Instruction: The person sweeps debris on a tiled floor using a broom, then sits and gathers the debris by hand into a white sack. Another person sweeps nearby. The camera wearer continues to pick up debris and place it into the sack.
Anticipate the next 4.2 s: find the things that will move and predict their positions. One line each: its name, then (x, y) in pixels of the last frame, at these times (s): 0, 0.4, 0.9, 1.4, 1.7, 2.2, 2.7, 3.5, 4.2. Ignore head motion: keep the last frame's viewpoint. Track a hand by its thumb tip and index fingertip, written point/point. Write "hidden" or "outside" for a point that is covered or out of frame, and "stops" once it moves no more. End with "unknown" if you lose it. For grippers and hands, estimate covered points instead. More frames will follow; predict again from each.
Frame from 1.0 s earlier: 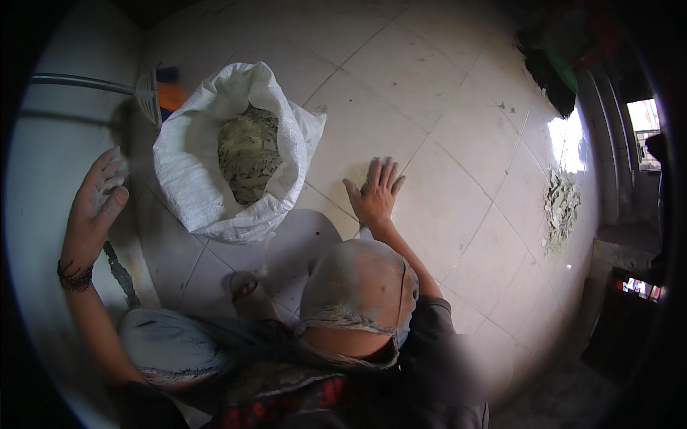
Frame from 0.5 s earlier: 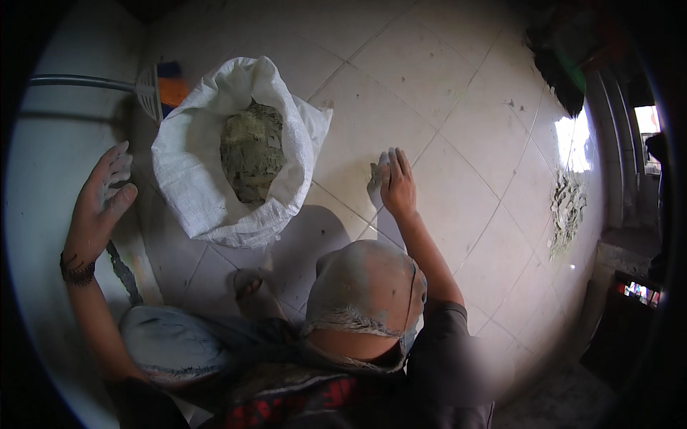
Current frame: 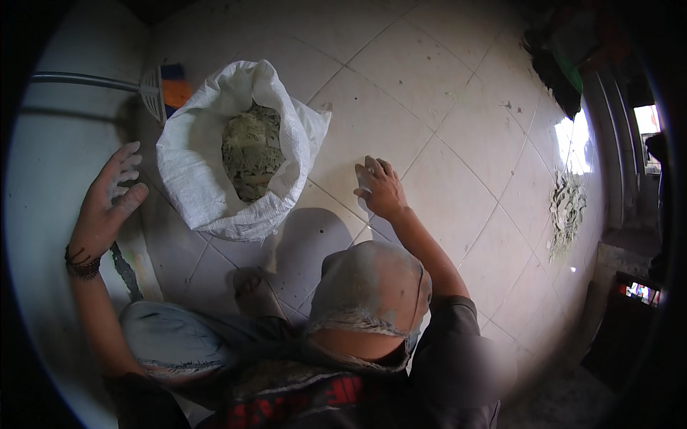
handful of grey cement debris: (368, 164) (372, 175) (376, 173) (400, 158) (285, 93) hidden hidden hidden hidden
left hand: (143, 187)/(133, 144) (143, 186)/(134, 143) (133, 193)/(121, 152) (156, 187)/(146, 141) (202, 154)/(196, 123) (195, 147)/(202, 126) (153, 129)/(167, 105) (76, 145)/(81, 162) (117, 161)/(121, 160)
right hand: (363, 187)/(365, 163) (377, 191)/(365, 179) (374, 185)/(371, 175) (391, 157)/(390, 151) (279, 111)/(268, 100) (247, 141)/(249, 141) (276, 157)/(273, 145) (373, 232)/(406, 214) (354, 187)/(388, 160)

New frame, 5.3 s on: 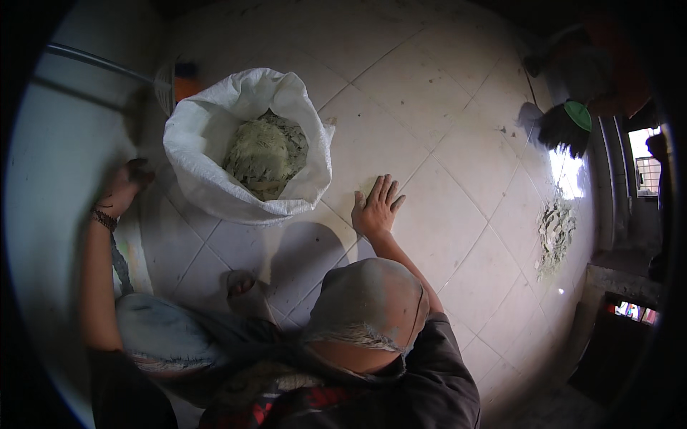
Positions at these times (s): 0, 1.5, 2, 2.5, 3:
left hand: (150, 177)/(145, 163) (157, 178)/(155, 158) stops
right hand: (360, 192)/(387, 177) (356, 197)/(350, 182) (370, 202)/(364, 187) (378, 201)/(374, 189) (372, 201)/(379, 189)

